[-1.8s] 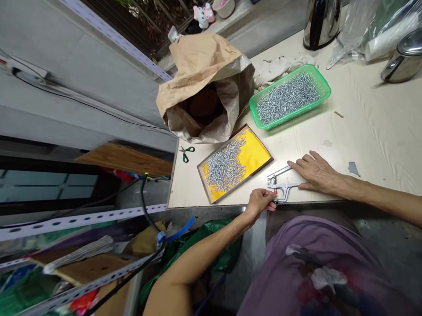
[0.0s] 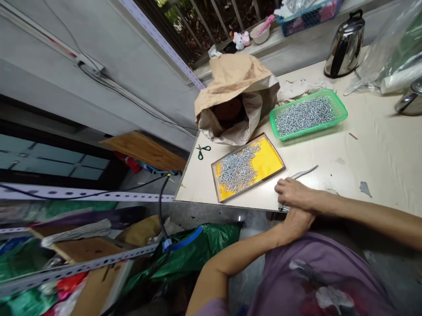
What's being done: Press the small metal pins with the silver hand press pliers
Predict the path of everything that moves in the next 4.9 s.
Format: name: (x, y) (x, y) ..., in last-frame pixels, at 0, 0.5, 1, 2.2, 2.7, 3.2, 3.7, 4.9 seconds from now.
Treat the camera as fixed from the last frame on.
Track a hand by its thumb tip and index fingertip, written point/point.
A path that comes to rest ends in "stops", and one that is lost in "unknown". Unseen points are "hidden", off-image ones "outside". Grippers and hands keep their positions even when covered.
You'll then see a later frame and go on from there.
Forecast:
left hand: (304, 199)/(310, 192) (252, 157)/(257, 156) (258, 149)/(260, 152) unknown
right hand: (282, 198)/(284, 200) (282, 139)/(277, 141) (294, 179)/(290, 182) (313, 202)/(307, 204) (305, 201)/(300, 177) (305, 198)/(304, 187) (313, 199)/(311, 186) (281, 197)/(284, 199)

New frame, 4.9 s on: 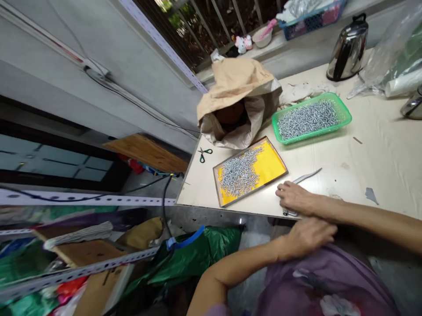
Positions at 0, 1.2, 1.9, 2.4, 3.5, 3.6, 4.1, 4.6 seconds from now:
left hand: (323, 229)/(327, 221) (283, 195)/(280, 198) (287, 209)/(285, 211) (288, 208)/(284, 212) (306, 192)/(310, 187) (307, 196)/(315, 188) (317, 207)/(318, 203) (313, 203)/(318, 196)
right hand: (283, 201)/(286, 203) (312, 203)/(311, 206) (308, 205)/(305, 193) (308, 202)/(303, 182) (313, 191)/(314, 186) (314, 195)/(316, 183) (298, 180)/(296, 181) (271, 197)/(266, 190)

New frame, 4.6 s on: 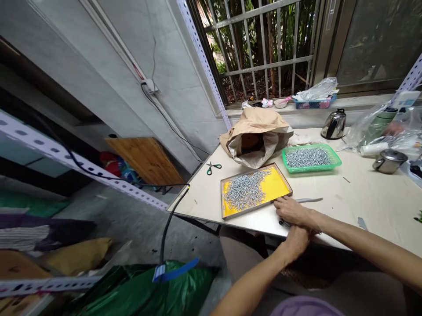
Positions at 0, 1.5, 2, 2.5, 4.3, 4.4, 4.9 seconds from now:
silver hand press pliers: (291, 212) (292, 212) (292, 212) (292, 212) (299, 216) stops
small metal pin: hidden (278, 184) (275, 192) (276, 190) (289, 227) (289, 225) hidden
left hand: (313, 229)/(318, 222) (284, 185)/(277, 186) (281, 194)/(275, 195) (279, 189)/(275, 195) (293, 231)/(287, 235) (292, 228)/(287, 230) (311, 226)/(311, 210)
right hand: (276, 216)/(272, 208) (276, 181)/(279, 186) (275, 191)/(279, 194) (282, 194)/(278, 195) (311, 222)/(312, 210) (311, 222)/(312, 211) (318, 225)/(314, 214)

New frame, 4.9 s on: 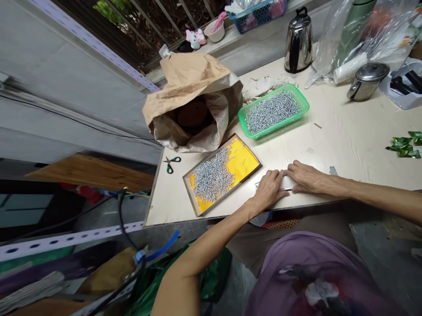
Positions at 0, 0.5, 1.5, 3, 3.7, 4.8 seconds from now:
left hand: (287, 190)/(285, 174) (287, 179)/(284, 176) (245, 181)/(250, 176) (268, 203)/(261, 205) (278, 195)/(275, 182) (292, 192)/(293, 183)
right hand: (293, 188)/(288, 178) (289, 176)/(288, 177) unknown

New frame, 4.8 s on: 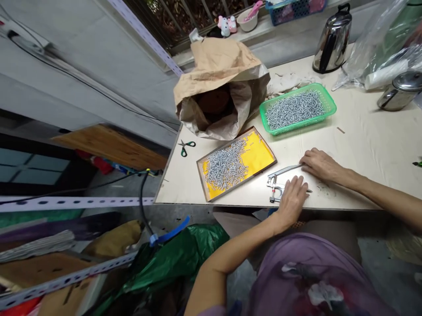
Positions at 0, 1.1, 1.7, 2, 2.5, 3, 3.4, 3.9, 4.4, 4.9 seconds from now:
left hand: (303, 193)/(306, 184) (247, 149)/(250, 155) (275, 192)/(273, 197) (276, 198)/(272, 201) (274, 198)/(270, 203) (295, 190)/(295, 175) (295, 182)/(294, 177) (313, 204)/(313, 192) (241, 156)/(243, 156) (253, 146)/(256, 149)
right hand: (300, 165)/(300, 163) (287, 150)/(284, 153) (302, 187)/(297, 193) (299, 190)/(296, 190) (297, 190)/(295, 175) (301, 188)/(297, 176) (299, 177)/(299, 177) (286, 167)/(285, 169) (265, 161)/(264, 165) (290, 176)/(289, 177)

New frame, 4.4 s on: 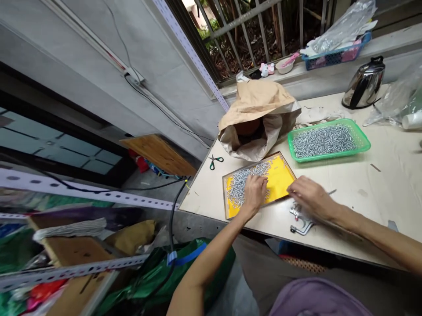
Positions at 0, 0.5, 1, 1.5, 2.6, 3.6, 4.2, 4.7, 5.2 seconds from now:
small metal pin: hidden hidden hidden hidden hidden hidden hidden (289, 202) (294, 221)
left hand: (266, 179)/(267, 180) (277, 171)/(280, 174) (294, 220)/(293, 222) (293, 226)/(292, 233) (322, 227)/(322, 210) (345, 267)/(346, 258) (283, 166)/(281, 169) (287, 202)/(287, 202) (295, 226)/(292, 228)
right hand: (291, 190)/(289, 192) (316, 210)/(315, 211) (326, 226)/(325, 230) (323, 228)/(320, 217) (330, 224)/(327, 213) (296, 219)/(298, 222) (317, 148)/(311, 145) (319, 226)/(318, 228) (328, 227)/(320, 231)

